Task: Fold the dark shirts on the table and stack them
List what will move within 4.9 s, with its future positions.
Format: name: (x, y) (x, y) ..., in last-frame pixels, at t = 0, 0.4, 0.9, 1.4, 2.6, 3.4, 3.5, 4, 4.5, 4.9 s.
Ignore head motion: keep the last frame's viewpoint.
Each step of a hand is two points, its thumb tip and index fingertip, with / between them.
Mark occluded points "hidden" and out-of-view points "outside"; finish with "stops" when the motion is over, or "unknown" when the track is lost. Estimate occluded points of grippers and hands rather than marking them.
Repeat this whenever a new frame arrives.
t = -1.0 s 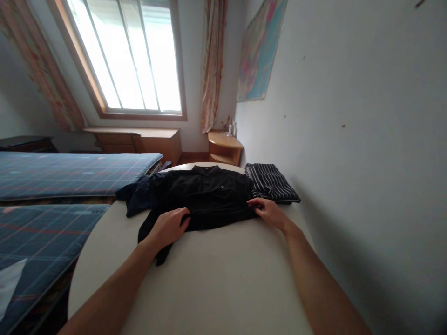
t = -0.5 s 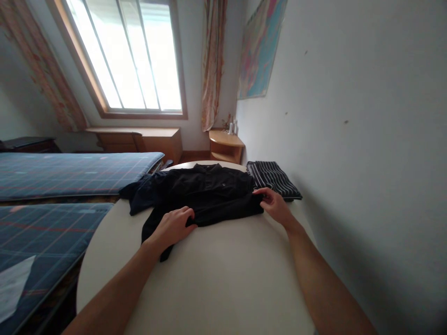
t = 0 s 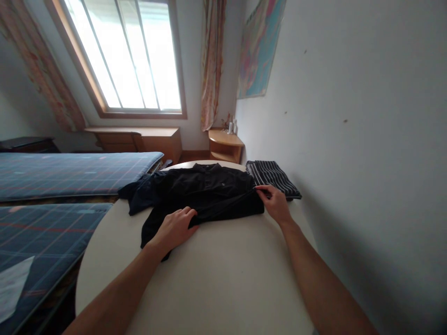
black polo shirt: (208, 195) (208, 195) (208, 197) (207, 204) (207, 228) (204, 233) (204, 233) (194, 229) stops
left hand: (196, 225)/(196, 217) (185, 217)/(193, 211) (185, 217)/(194, 215) (185, 230)/(191, 234) (202, 292)/(225, 258) (194, 226)/(198, 212) (193, 217)/(196, 206) (183, 191)/(181, 184) (196, 189)/(194, 181) (197, 198)/(195, 188)
right hand: (258, 190)/(256, 188) (257, 193)/(253, 189) (257, 196)/(254, 195) (263, 206)/(259, 210) (232, 255)/(229, 222) (208, 222)/(213, 207) (207, 211)/(212, 202) unknown

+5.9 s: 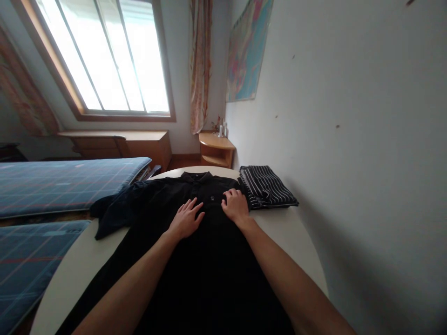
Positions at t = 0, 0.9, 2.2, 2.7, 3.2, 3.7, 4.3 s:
left hand: (203, 213)/(203, 203) (207, 218)/(207, 205) (206, 218)/(208, 207) (206, 218)/(209, 206) (206, 218)/(209, 206) (208, 219)/(210, 206) (214, 217)/(214, 204)
right hand: (223, 201)/(224, 195) (249, 183)/(244, 178) (224, 182)/(225, 177) (225, 179)/(224, 178) (227, 178)/(229, 176) (218, 179)/(224, 175) (220, 197)/(228, 189)

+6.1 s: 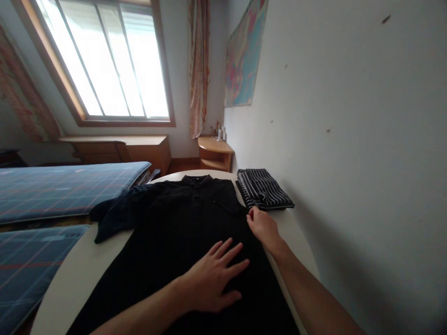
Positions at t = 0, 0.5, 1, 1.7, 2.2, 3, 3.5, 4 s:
black polo shirt: (192, 246) (191, 245) (180, 248) (180, 248) (177, 250) (183, 251) (186, 250) (187, 251)
left hand: (242, 307)/(254, 268) (229, 274)/(238, 248) (214, 239)/(215, 220) (207, 253)/(219, 251) (210, 303)/(218, 285) (231, 312)/(251, 283) (241, 318)/(247, 318) outside/(254, 314)
right hand: (249, 216)/(249, 215) (246, 214)/(239, 205) (216, 209)/(212, 200) (219, 226)/(209, 220) (218, 230)/(208, 226) (211, 217)/(212, 207) (218, 216)/(215, 207) (223, 221)/(219, 215)

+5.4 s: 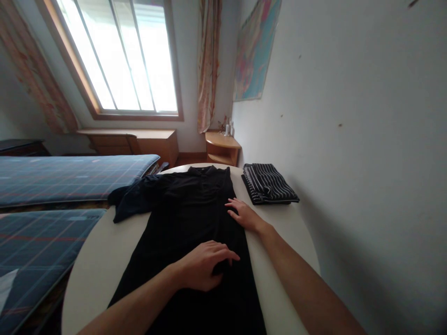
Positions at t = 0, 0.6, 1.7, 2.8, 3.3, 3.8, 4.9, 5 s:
black polo shirt: (193, 236) (193, 236) (190, 232) (193, 236) (192, 247) (191, 250) stops
left hand: (220, 275)/(239, 262) (227, 297)/(236, 295) (235, 317)/(235, 322) outside/(244, 310) outside/(235, 325) (234, 318)/(230, 319) outside/(265, 319) outside/(265, 321)
right hand: (228, 212)/(224, 206) (227, 207)/(225, 204) (214, 193)/(209, 192) (224, 210)/(220, 205) (226, 208)/(224, 208) stops

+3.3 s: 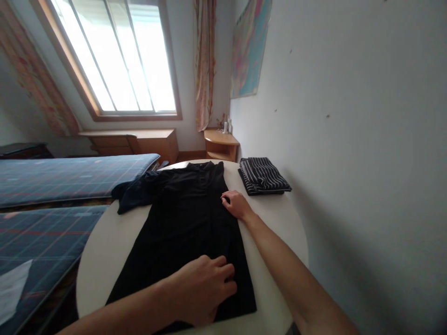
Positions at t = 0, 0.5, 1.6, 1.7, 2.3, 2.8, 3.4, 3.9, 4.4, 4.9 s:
black polo shirt: (190, 233) (189, 235) (190, 235) (189, 236) (189, 235) (190, 235) (192, 235) (195, 235) (198, 235) (203, 232)
left hand: (220, 307)/(227, 294) (226, 289)/(223, 289) (249, 303)/(254, 289) (251, 304)/(254, 291) (258, 308)/(253, 303) (252, 303)/(247, 300) (251, 296)/(247, 289) (240, 301)/(251, 259) (243, 289)/(253, 277) (216, 213)/(217, 199)

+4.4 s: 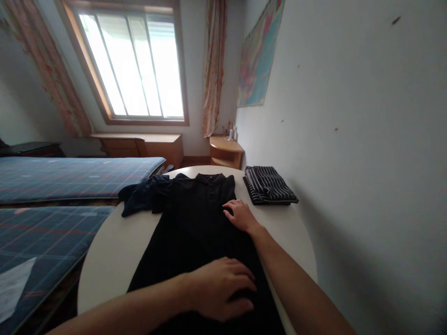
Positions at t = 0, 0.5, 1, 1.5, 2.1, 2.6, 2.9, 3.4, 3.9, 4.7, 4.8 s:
black polo shirt: (202, 244) (205, 240) (206, 237) stops
left hand: (248, 306)/(258, 293) (220, 221)/(222, 206) (220, 221)/(224, 207) (217, 214)/(221, 207) (219, 217)/(221, 205) (210, 212)/(212, 203) (212, 214)/(214, 204) (219, 212)/(221, 203) (222, 211)/(222, 202) (171, 198)/(165, 188) (170, 197)/(163, 187)
right hand: (224, 211)/(222, 207) (225, 188)/(226, 188) (227, 181)/(232, 181) (220, 180)/(222, 180) (225, 180)/(227, 178) (223, 182)/(223, 183) (214, 188)/(223, 184) (223, 185)/(226, 185) (226, 186)/(229, 185) (226, 186)/(225, 186) (219, 187)/(218, 187)

